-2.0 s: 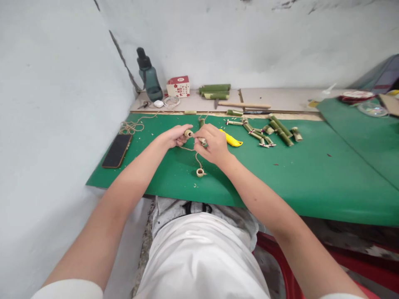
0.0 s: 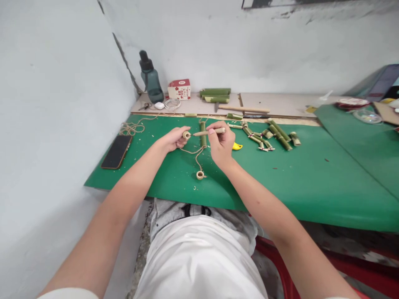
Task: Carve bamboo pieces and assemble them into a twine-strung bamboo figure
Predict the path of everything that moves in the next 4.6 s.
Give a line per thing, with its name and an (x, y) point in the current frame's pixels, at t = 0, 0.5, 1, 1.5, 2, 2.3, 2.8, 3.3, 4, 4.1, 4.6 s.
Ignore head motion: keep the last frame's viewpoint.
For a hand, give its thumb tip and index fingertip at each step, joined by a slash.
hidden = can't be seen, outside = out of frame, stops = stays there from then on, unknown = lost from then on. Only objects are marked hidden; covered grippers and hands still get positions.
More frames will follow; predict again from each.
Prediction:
short hollow bamboo piece: (186, 135) (186, 135) (188, 135) (191, 137) (190, 137) (188, 136) (184, 134) (182, 133) (190, 136) (191, 135) (202, 128)
wooden-handled carving knife: (209, 132) (207, 137) (202, 138) (204, 132) (209, 130) (211, 130) (210, 127) (208, 132) (211, 118) (211, 120) (217, 126)
left hand: (192, 128)/(184, 135) (191, 127)/(184, 134) (192, 127)/(187, 134) (193, 129)/(189, 134) (194, 130)/(188, 134) (193, 129)/(186, 135) (190, 126)/(180, 133) (187, 123)/(180, 133) (189, 122)/(187, 135) (188, 123)/(187, 135) (195, 131)/(197, 129)
right hand: (211, 128)/(208, 131) (207, 136)/(205, 137) (200, 137)/(198, 138) (201, 131)/(202, 133) (208, 127)/(209, 130) (213, 120)/(213, 127) (212, 122)/(210, 126) (204, 129)/(200, 128) (188, 140)/(196, 135) (191, 137)/(198, 134) (205, 129)/(214, 126)

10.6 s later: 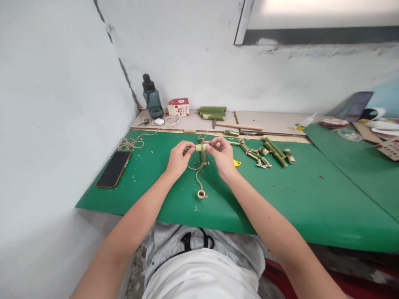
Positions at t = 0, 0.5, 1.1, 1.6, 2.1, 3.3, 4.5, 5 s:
short hollow bamboo piece: (201, 147) (202, 147) (199, 145) (182, 144) (185, 145) (188, 145) (191, 149) (187, 146)
wooden-handled carving knife: (218, 144) (219, 144) (216, 146) (209, 151) (219, 148) (206, 150) (213, 147) (213, 146)
left hand: (194, 148)/(196, 149) (195, 148)/(199, 148) (195, 145)/(195, 145) (182, 140)/(187, 144) (182, 137)/(186, 143) (186, 139)/(187, 144) (190, 143)/(190, 148) (187, 139)/(187, 147)
right hand: (206, 146)/(213, 144) (207, 145)/(214, 144) (204, 146)/(211, 145) (206, 148)/(204, 146) (216, 147)/(214, 135) (205, 152)/(201, 148) (214, 142)/(208, 149) (219, 141)/(209, 145)

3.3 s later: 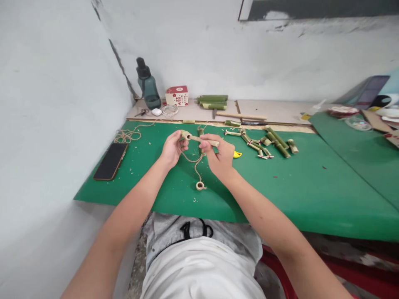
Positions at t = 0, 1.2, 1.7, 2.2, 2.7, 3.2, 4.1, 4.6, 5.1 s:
wooden-handled carving knife: (204, 140) (213, 137) (213, 135) (210, 138) (211, 137) (214, 136) (209, 137) (210, 137) (215, 135)
right hand: (204, 142)/(200, 138) (213, 131)/(207, 139) (218, 130)/(209, 134) (211, 138)/(203, 136) (211, 135)/(204, 137) (215, 129)/(210, 138) (212, 135)/(206, 136) (210, 133)/(205, 137) (218, 127)/(213, 136)

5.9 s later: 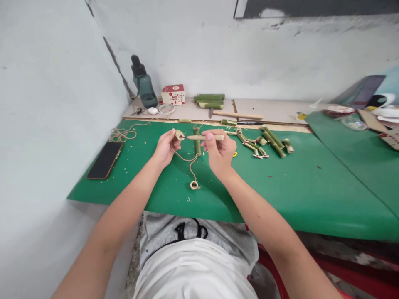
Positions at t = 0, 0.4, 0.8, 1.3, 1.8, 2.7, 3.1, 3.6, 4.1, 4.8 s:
wooden-handled carving knife: (205, 137) (200, 140) (199, 139) (198, 140) (201, 137) (199, 139) (195, 141) stops
right hand: (208, 134)/(202, 135) (201, 137)/(196, 138) (197, 139)/(192, 138) (196, 140)/(192, 139) (202, 132)/(199, 138) (200, 136)/(196, 138) (195, 140)/(191, 139) (195, 139)/(192, 139) (196, 139)/(193, 139) (194, 142)/(190, 141)

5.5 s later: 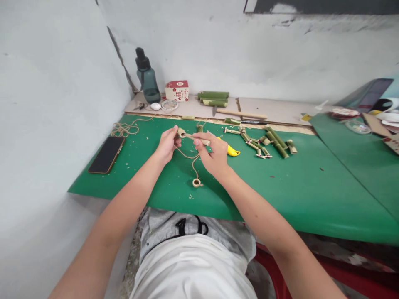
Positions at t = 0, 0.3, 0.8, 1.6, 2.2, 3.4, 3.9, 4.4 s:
wooden-handled carving knife: (198, 139) (197, 139) (203, 135) (206, 132) (204, 135) (199, 140) (200, 139) (196, 140)
right hand: (197, 141)/(192, 138) (195, 139)/(192, 137) (202, 133)/(199, 135) (213, 121)/(207, 130) (207, 134)/(201, 133) (194, 142)/(191, 136) (195, 139)/(192, 137) (192, 142)/(190, 137)

